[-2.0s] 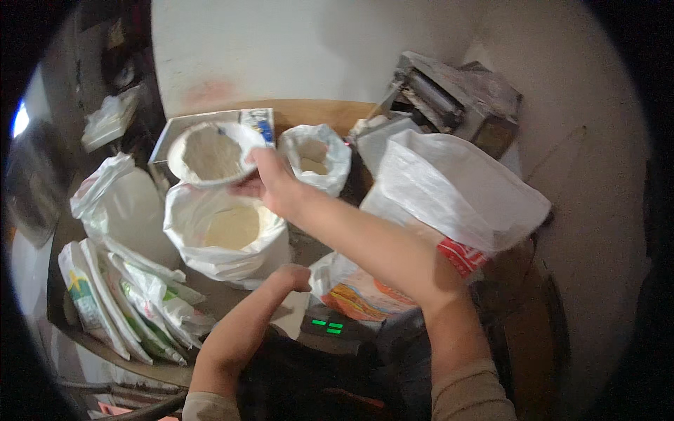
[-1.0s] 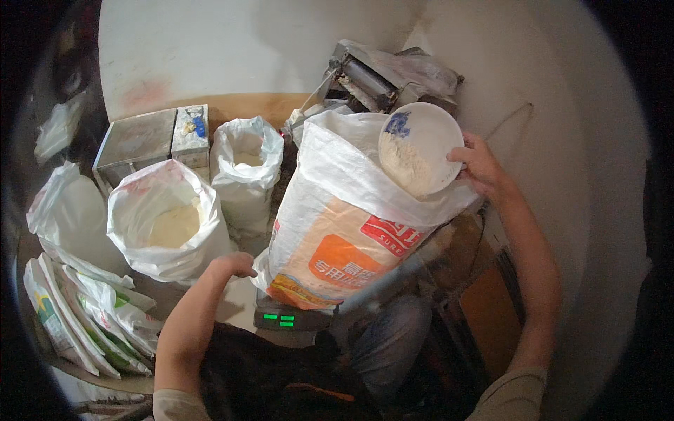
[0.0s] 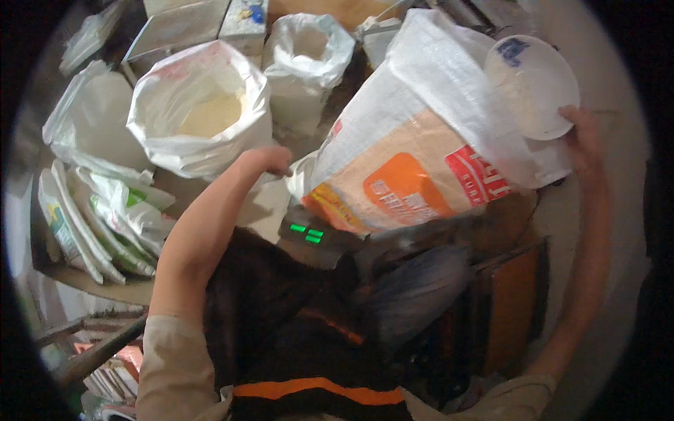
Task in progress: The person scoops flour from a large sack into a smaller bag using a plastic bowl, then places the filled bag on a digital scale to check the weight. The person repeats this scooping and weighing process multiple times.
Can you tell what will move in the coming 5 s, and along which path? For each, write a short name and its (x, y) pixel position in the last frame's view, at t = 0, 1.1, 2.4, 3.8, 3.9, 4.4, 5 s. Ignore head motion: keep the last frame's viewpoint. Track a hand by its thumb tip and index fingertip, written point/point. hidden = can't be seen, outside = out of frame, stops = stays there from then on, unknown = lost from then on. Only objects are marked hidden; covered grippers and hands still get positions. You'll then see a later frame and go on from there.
white bowl with blue pattern: (532, 87) (205, 100) (193, 103) (527, 90) (533, 92) (534, 89) (538, 96)
left hand: (287, 178)/(274, 173) (308, 183)/(307, 179) (301, 187)/(305, 176) (274, 180)/(262, 178) (283, 176)/(267, 175) stops
right hand: (560, 107)/(552, 94) (210, 96)/(216, 76) (213, 107)/(210, 106) (558, 113)/(544, 103) (566, 112)/(554, 103) (565, 120)/(562, 101) (568, 117)/(560, 106)

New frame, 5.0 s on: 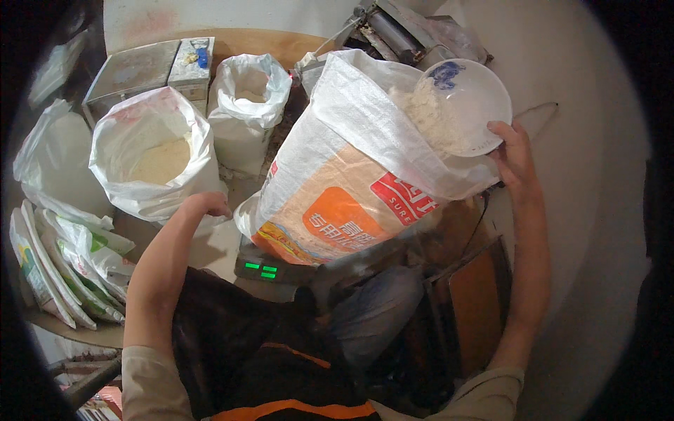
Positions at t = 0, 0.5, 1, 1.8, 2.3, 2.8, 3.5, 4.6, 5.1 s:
white bowl with blue pattern: (461, 107) (464, 101) (462, 106) (467, 102) (468, 101) (462, 107) (346, 12) (153, 163) (147, 159)
left hand: (227, 217)/(213, 216) (227, 218)/(212, 216) (228, 217)/(213, 217) (226, 216)/(216, 217) (228, 216)/(217, 214) (228, 217)/(217, 215) (240, 215)/(225, 211) (255, 249)/(252, 236) (247, 240)/(247, 238)
right hand: (493, 121)/(485, 112) (495, 117)/(491, 105) (491, 121)/(484, 114) (499, 116)/(490, 109) (500, 114)/(492, 107) (489, 121)/(495, 103) outside (153, 168)/(163, 162) (166, 158)/(166, 155)

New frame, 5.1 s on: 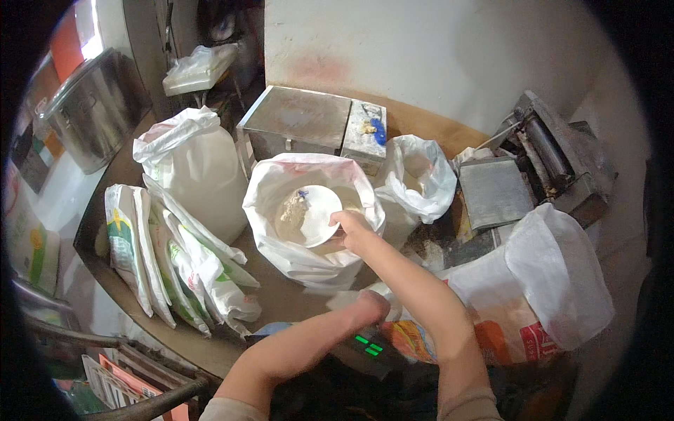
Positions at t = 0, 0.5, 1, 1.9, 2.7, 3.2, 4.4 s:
white bowl with blue pattern: (309, 216) (356, 153) (614, 234) (611, 234) (336, 197) (329, 226) (329, 226)
white flour sack with orange and red print: (505, 300) (511, 289) (507, 298) (494, 299) (504, 292) (505, 292) (494, 283)
left hand: (374, 320)/(374, 317) (376, 315)/(371, 307) (372, 307)/(363, 297) (374, 303)/(363, 294) (373, 303)/(367, 298) (368, 296)/(366, 291) (515, 183)/(511, 178)
right hand: (329, 222)/(327, 217) (398, 173)/(387, 166) (631, 262)/(628, 238) (629, 254)/(623, 242) (353, 200)/(354, 197) (333, 198)/(333, 200) (611, 290)/(608, 297)

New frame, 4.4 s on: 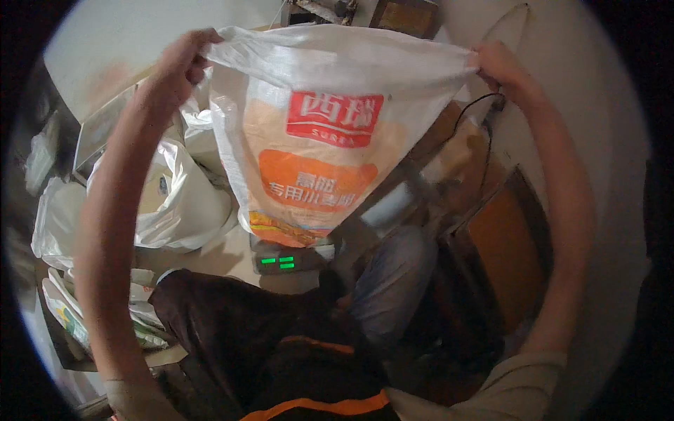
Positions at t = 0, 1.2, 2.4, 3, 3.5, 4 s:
white flour sack with orange and red print: (324, 132) (312, 125) (297, 202) (300, 191) (376, 169) (413, 161)
left hand: (216, 40)/(214, 40) (239, 162)/(241, 153) (219, 205)/(205, 194) (237, 185)/(243, 187) (339, 149)/(348, 145) (385, 166)/(387, 167)
right hand: (466, 57)/(471, 66) (387, 159)/(380, 144) (378, 181)/(380, 172) (368, 178)/(376, 179) (445, 155)/(453, 160) (452, 132)/(450, 136)

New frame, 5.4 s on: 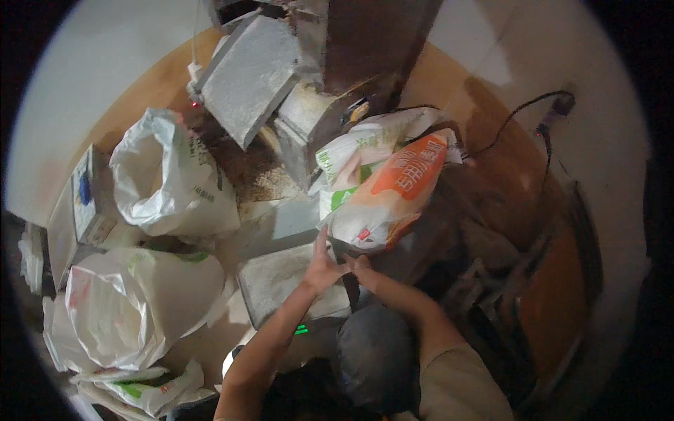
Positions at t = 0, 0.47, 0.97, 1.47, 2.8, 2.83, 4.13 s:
white flour sack with orange and red print: (395, 192) (411, 191) (410, 192) (408, 175) (404, 180) (404, 181) (414, 196)
left hand: (354, 263)/(330, 229) (382, 235)/(364, 204) (372, 250)/(357, 221) (374, 219)/(372, 220) (120, 403)/(120, 411) (121, 403)/(121, 411) unknown
right hand: (338, 264)/(338, 259) (397, 222)/(398, 208) (457, 163)/(456, 156) (458, 133)/(456, 133) (356, 253)/(358, 245) (355, 256)/(357, 246) (207, 285)/(204, 272)

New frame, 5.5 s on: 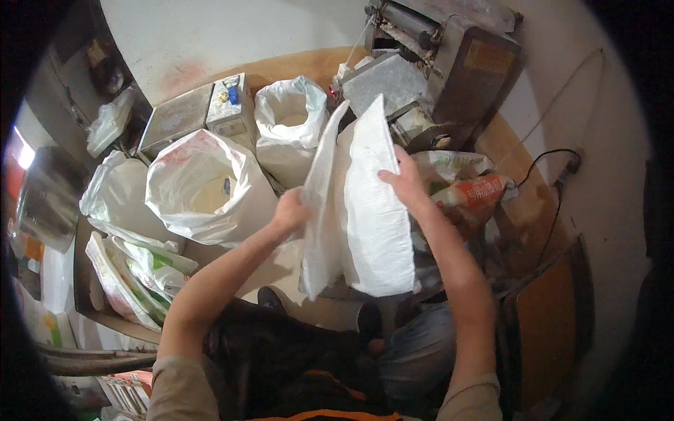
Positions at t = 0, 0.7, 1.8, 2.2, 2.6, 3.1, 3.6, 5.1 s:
empty white woven sack: (356, 205) (342, 217) (320, 236) (324, 234) (319, 238) (331, 230) (322, 234) (338, 214)
left hand: (316, 209)/(317, 197) (273, 208)/(273, 203) (267, 218)/(269, 209) (263, 220)/(264, 211) (266, 218)/(266, 208) (265, 216)/(262, 204) (258, 212)/(257, 203) (301, 197)/(281, 165)
right hand: (383, 173)/(386, 147) (413, 189)/(407, 173) (380, 241)/(382, 240) (395, 226)/(398, 226) (401, 224)/(406, 227) (413, 218)/(420, 209) (374, 231)/(382, 222) (369, 178)/(368, 185)

